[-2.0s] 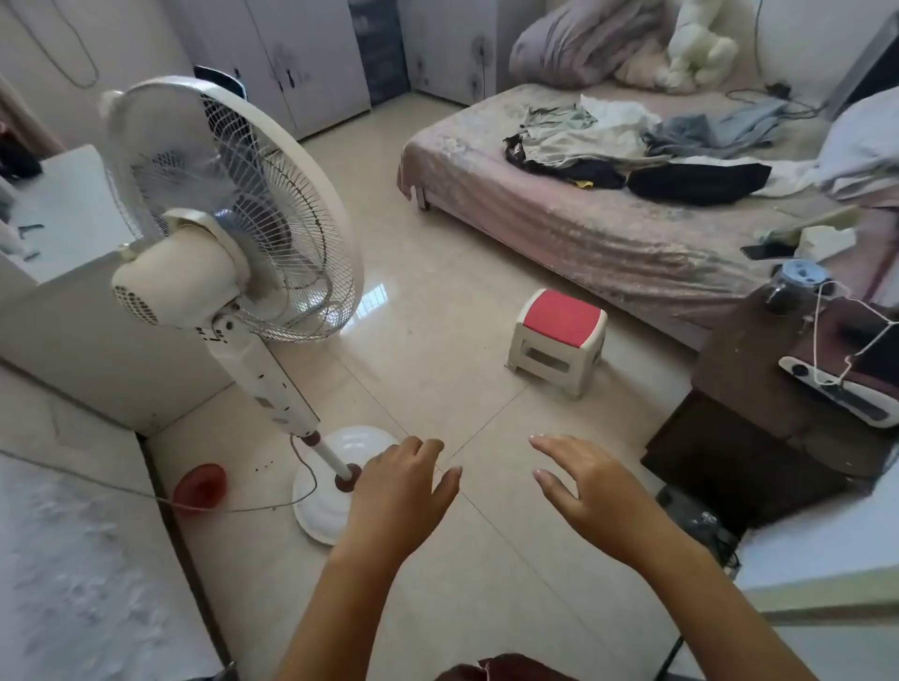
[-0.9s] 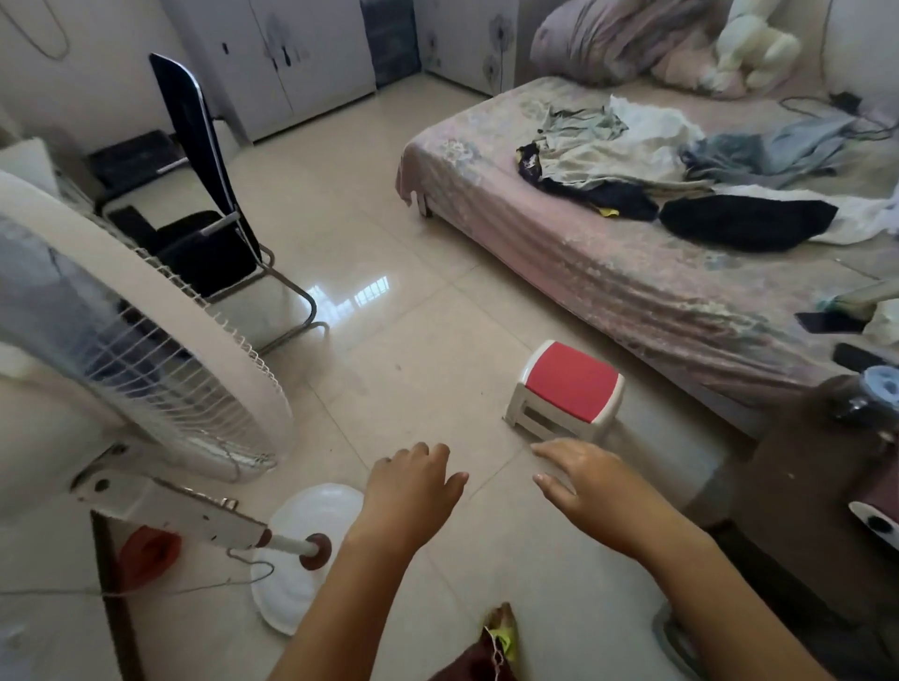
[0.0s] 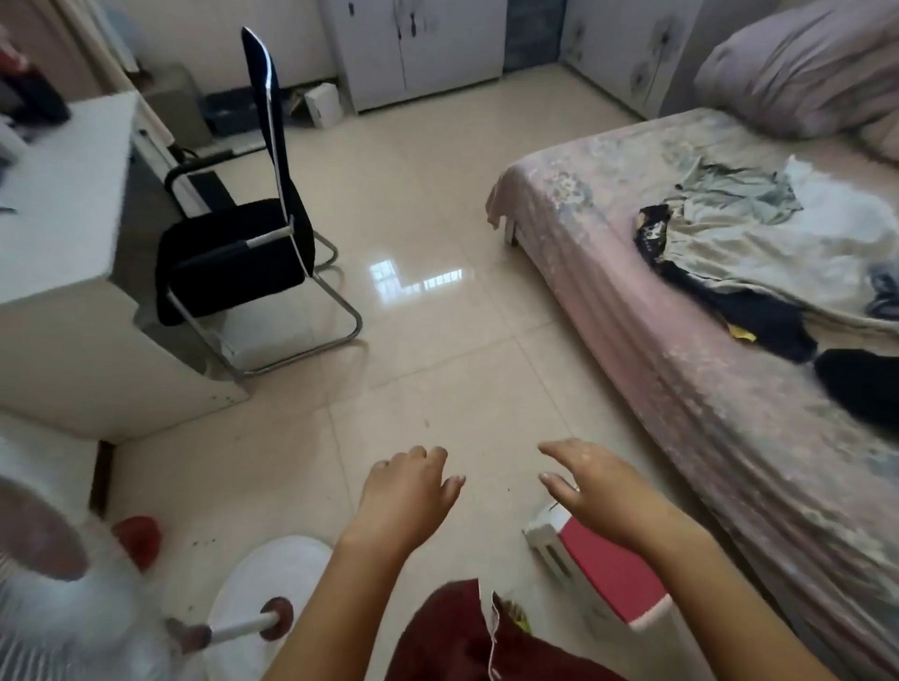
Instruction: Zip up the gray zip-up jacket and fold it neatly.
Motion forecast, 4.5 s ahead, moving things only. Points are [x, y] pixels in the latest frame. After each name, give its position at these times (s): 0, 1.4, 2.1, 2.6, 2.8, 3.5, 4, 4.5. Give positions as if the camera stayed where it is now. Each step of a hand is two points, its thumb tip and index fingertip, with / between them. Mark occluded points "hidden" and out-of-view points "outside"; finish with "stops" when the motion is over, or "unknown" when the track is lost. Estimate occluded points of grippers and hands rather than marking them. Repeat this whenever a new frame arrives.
left hand: [458, 468]/[438, 448] [379, 155]/[370, 163] [390, 87]/[383, 94] [383, 40]/[380, 48] [392, 32]/[391, 40] outside outside outside
right hand: [544, 470]/[541, 441] [421, 151]/[425, 156] [416, 83]/[419, 91] [411, 40]/[418, 47] [419, 36]/[426, 42] outside/[474, 7] outside outside

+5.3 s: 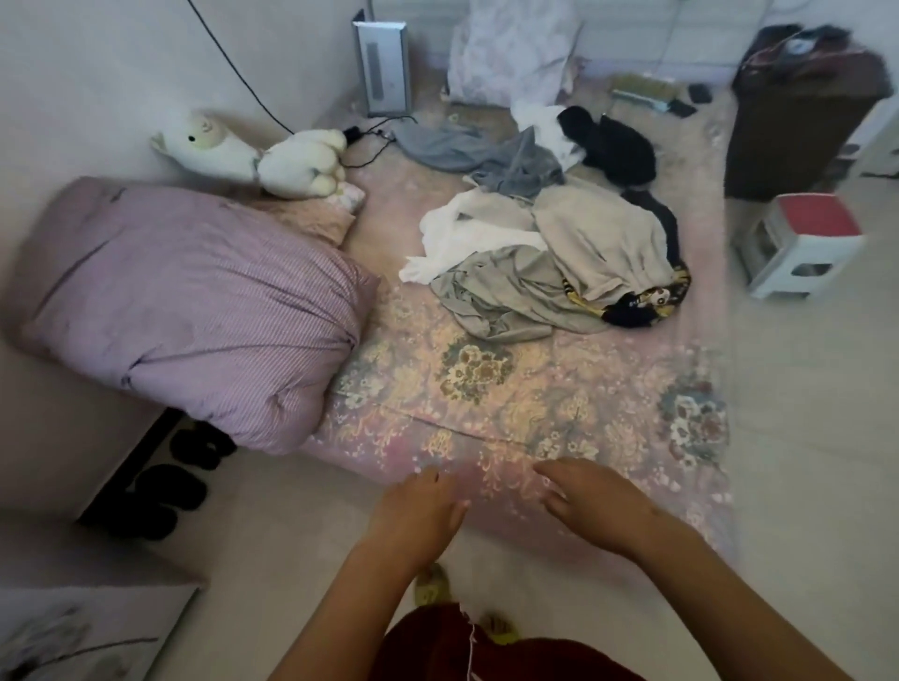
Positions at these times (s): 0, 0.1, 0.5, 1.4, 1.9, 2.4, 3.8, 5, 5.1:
gray zip-up jacket: [503, 292] [503, 292] [503, 292] [503, 292] [492, 292] [478, 284] [493, 220] [474, 159] [477, 158]
left hand: [458, 503]/[446, 486] [461, 458]/[451, 447] [448, 345]/[446, 339] [457, 366]/[454, 348] [454, 362]/[453, 344] [475, 352]/[481, 348] [445, 171]/[438, 164] outside outside
right hand: [539, 491]/[535, 475] [538, 460]/[536, 446] [507, 369]/[513, 363] [490, 365]/[494, 347] [508, 371]/[500, 357] [497, 370]/[491, 360] [568, 164]/[572, 166] outside outside

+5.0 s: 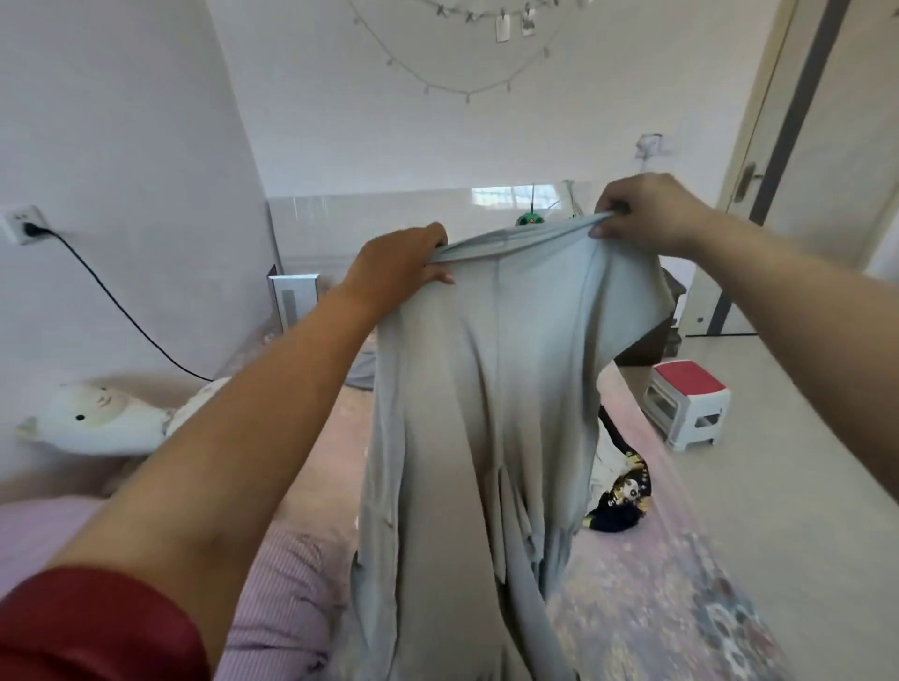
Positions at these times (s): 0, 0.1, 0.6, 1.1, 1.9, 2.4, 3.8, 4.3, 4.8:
gray zip-up jacket: [485, 435] [482, 430] [477, 306] [475, 484] [527, 633] [529, 665] hidden [507, 663] [507, 672]
left hand: [449, 272]/[429, 246] [443, 270]/[425, 260] [441, 188]/[425, 189] [498, 499]/[497, 497] outside outside unknown
right hand: [597, 230]/[601, 213] [582, 246]/[585, 233] [579, 155]/[584, 153] [619, 461]/[618, 460] outside outside unknown

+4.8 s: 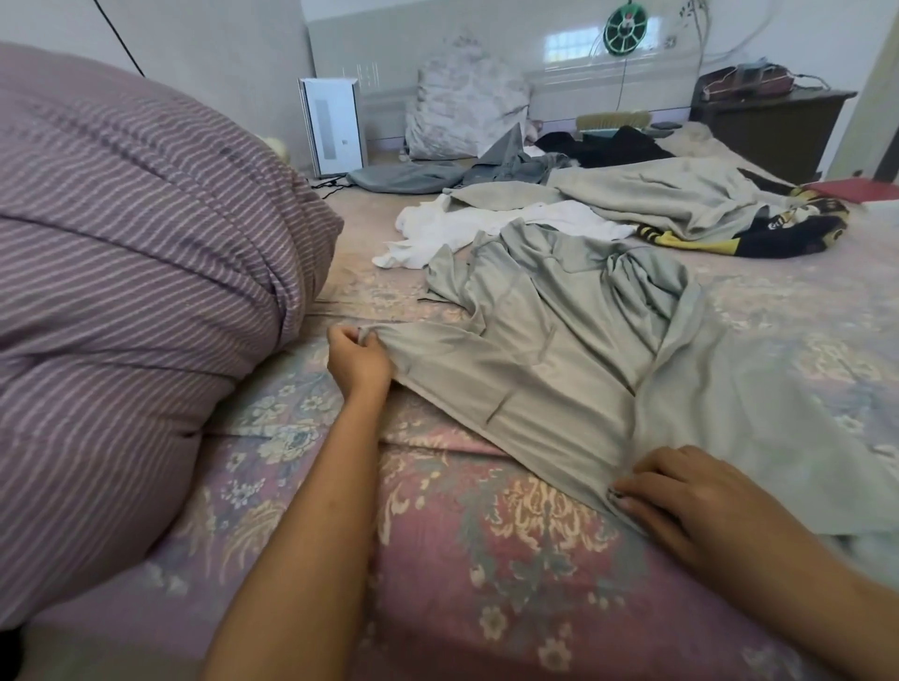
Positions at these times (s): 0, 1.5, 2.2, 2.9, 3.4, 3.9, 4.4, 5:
gray zip-up jacket: [597, 372] [636, 403] [645, 407] [637, 420] [631, 427] [631, 421] [638, 430] [638, 431]
left hand: [368, 339]/[364, 340] [669, 514]/[678, 554] [682, 516]/[699, 569] [578, 549]/[588, 544] [555, 563]/[619, 645] [610, 554]/[632, 549] [613, 523]/[611, 533] [617, 531]/[613, 533]
right hand: [615, 518]/[615, 509] [742, 556]/[735, 578] [694, 576]/[683, 591] [669, 593]/[672, 609] [646, 573]/[649, 597] [678, 581]/[684, 606] [666, 589]/[657, 612] [659, 591]/[644, 607]

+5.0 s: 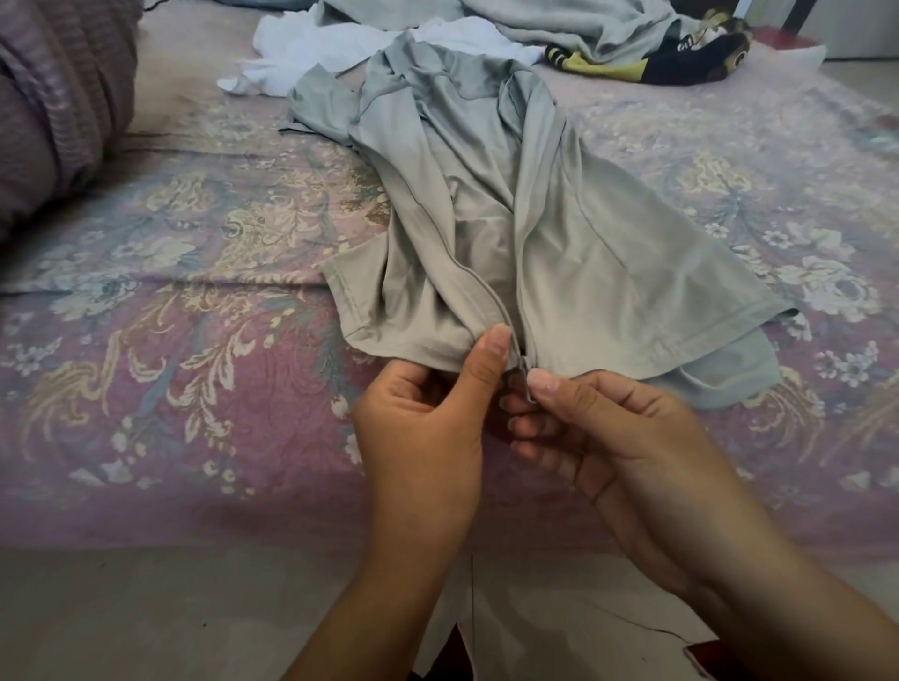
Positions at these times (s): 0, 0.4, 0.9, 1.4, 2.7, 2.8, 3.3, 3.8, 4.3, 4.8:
gray zip-up jacket: [506, 225] [504, 224] [504, 222] [505, 222] [504, 232] [504, 233] [484, 236] [487, 201] [489, 216] [511, 242]
left hand: [481, 337]/[479, 342] [497, 352]/[486, 332] [476, 344]/[492, 368] [497, 366]/[506, 408] [496, 393]/[513, 424] [496, 396]/[513, 427] [505, 424]/[504, 466] [535, 390]/[514, 283] [496, 304]/[513, 319] [491, 217]/[478, 242]
right hand: [519, 387]/[505, 407] [525, 369]/[536, 399] [528, 364]/[559, 405] [530, 364]/[564, 412] [519, 367]/[520, 375] [516, 377]/[517, 380] [509, 272]/[516, 277] [504, 239]/[517, 249] [491, 210]/[504, 213] [485, 151]/[499, 164]

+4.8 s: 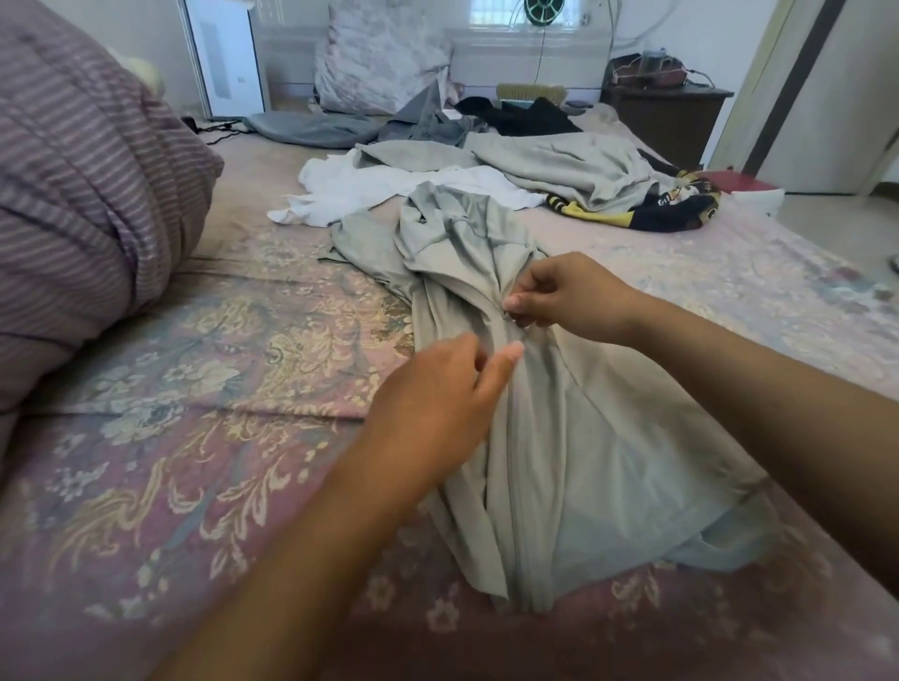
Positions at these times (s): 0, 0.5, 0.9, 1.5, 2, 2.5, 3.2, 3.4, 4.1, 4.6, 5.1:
gray zip-up jacket: [527, 386] [531, 386] [539, 391] [543, 397] [544, 390] [519, 378] [532, 266] [605, 72] hidden hidden hidden
left hand: [514, 377]/[500, 391] [523, 374]/[483, 401] [496, 291]/[499, 312] [521, 357]/[519, 382] [519, 296]/[513, 300] [419, 236]/[423, 267] [411, 155]/[426, 156] outside unknown
right hand: [503, 301]/[514, 310] [508, 270]/[509, 279] [504, 268]/[510, 274] [501, 258]/[502, 262] [490, 258]/[493, 260] [493, 254]/[515, 277] [588, 166]/[603, 137] outside unknown

